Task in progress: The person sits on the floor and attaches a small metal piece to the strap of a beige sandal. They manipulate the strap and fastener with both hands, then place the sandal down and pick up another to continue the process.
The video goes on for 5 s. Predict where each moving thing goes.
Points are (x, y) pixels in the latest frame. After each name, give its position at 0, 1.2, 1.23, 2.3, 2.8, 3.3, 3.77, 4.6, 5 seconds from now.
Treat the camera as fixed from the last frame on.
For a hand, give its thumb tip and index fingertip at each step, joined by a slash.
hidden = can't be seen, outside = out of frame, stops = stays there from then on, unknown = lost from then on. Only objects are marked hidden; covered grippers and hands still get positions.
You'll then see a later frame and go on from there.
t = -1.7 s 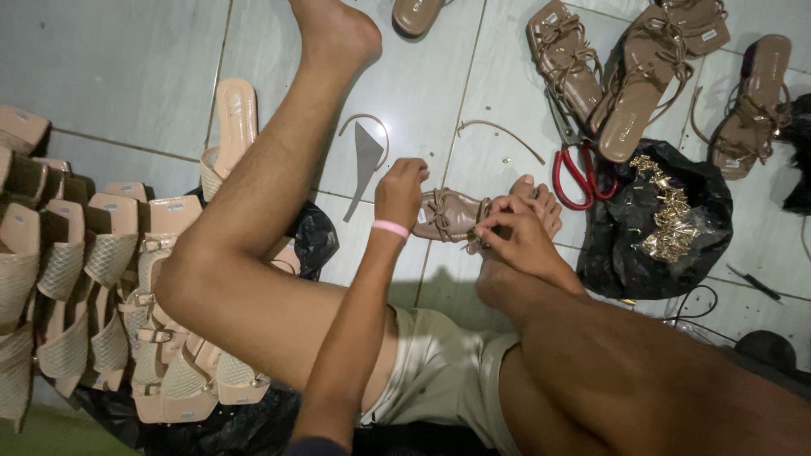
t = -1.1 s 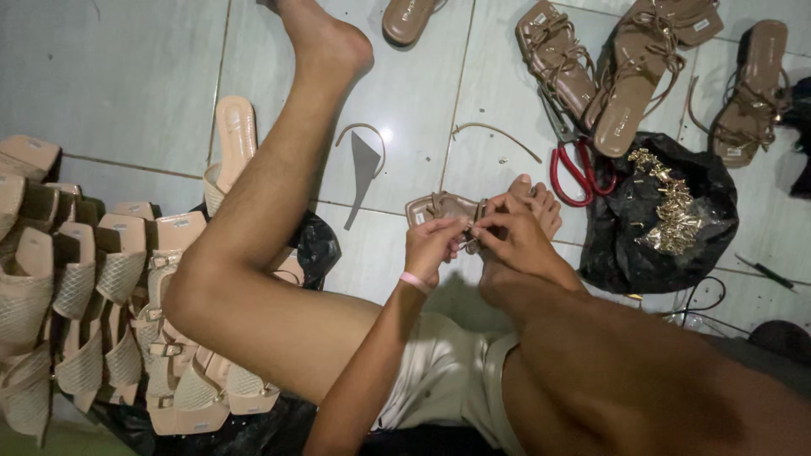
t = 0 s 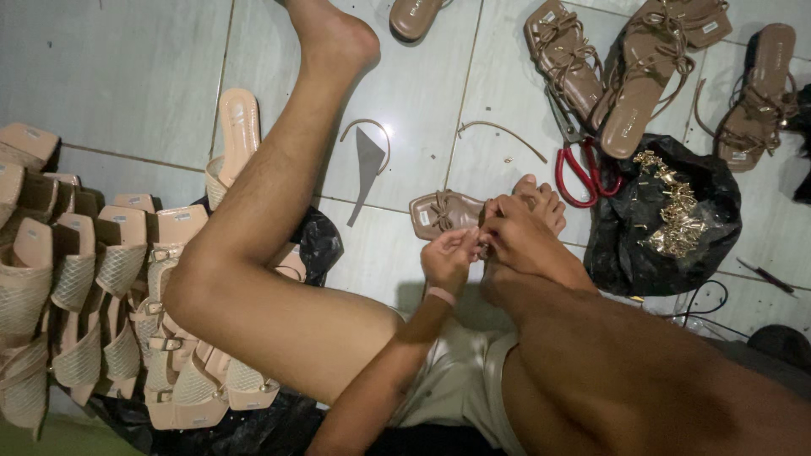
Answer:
left hand: (476, 224)/(476, 225) (482, 227)/(481, 228) (483, 227)/(480, 229) (482, 231)/(476, 233) (478, 226)/(469, 230) (477, 213)/(470, 219) (477, 212)/(474, 219) (486, 238)/(477, 220) (489, 228)/(480, 220)
right hand: (487, 241)/(487, 236) (493, 246)/(492, 236) (493, 245)/(493, 235) (488, 243)/(491, 232) (481, 244)/(482, 232) (485, 229)/(485, 222) (480, 230)/(486, 219) (485, 228)/(488, 218) (494, 212)/(494, 210)

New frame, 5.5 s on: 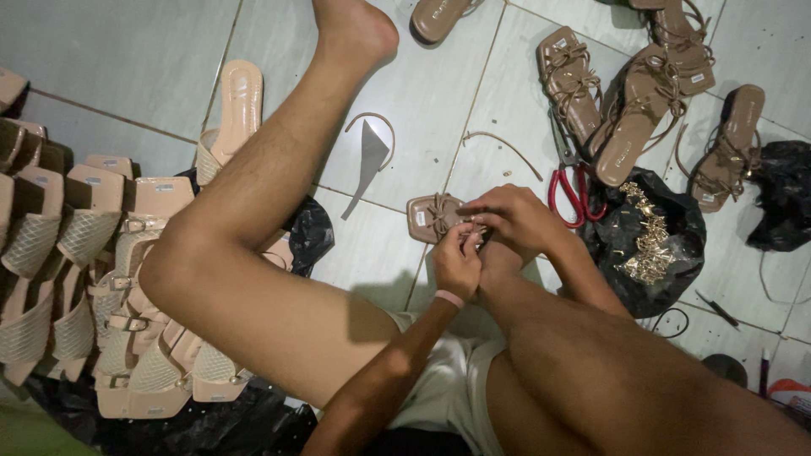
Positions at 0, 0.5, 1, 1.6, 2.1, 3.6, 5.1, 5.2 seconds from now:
brown strappy sandal: (455, 222) (456, 221) (456, 220) (454, 220) (455, 220) (413, 219) (418, 239) (416, 245)
left hand: (473, 235)/(471, 228) (474, 233)/(472, 225) (480, 239)/(469, 225) (476, 234)/(472, 225) (480, 235)/(472, 224) (412, 239)/(412, 231) (412, 184)/(415, 178) (412, 188)/(414, 185)
right hand: (478, 221)/(469, 211) (481, 223)/(478, 217) (479, 222)/(474, 212) (474, 215)/(476, 215) (475, 214)/(473, 209) (500, 188)/(507, 169) (485, 198)/(488, 189) (485, 198)/(488, 188)

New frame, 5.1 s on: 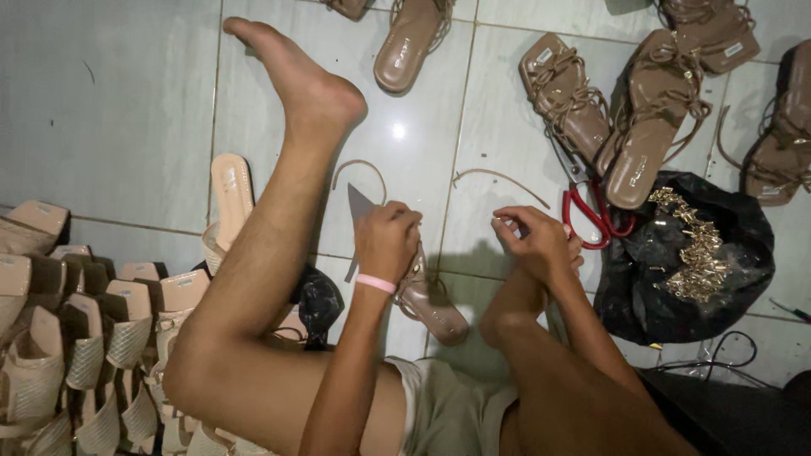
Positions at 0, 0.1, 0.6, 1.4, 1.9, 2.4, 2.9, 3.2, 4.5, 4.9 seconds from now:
brown strappy sandal: (422, 291) (423, 294) (421, 282) (421, 282) (417, 272) (410, 270) stops
left hand: (416, 226)/(417, 218) (417, 227)/(420, 224) (407, 216)/(413, 211) (420, 233)/(417, 226) (412, 260)/(413, 255) (416, 255)/(422, 251) (409, 255)/(406, 245) (410, 254)/(406, 247) (397, 259)/(396, 255) (393, 259)/(394, 255)
right hand: (497, 223)/(499, 212) (496, 223)/(499, 212) (505, 218)/(508, 207) (666, 268)/(672, 249) (451, 269)/(454, 253) (414, 274)/(414, 261) (418, 259)/(419, 247) (414, 257)/(415, 249) (411, 261)/(407, 259) (409, 262)/(404, 258)

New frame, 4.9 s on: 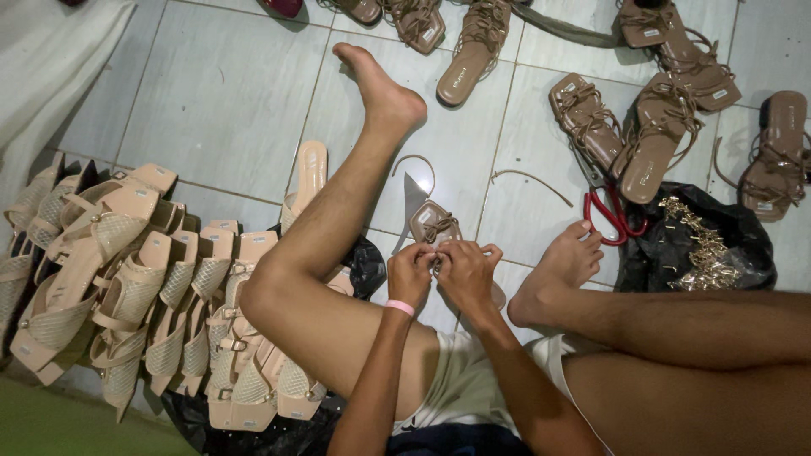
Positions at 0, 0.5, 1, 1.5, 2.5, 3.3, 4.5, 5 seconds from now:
left hand: (430, 253)/(430, 250) (430, 249)/(431, 248) (432, 252)/(433, 251) (430, 254)/(430, 250) (433, 253)/(432, 253) (438, 257)/(440, 257) (433, 264)/(436, 263) (431, 268)/(432, 267)

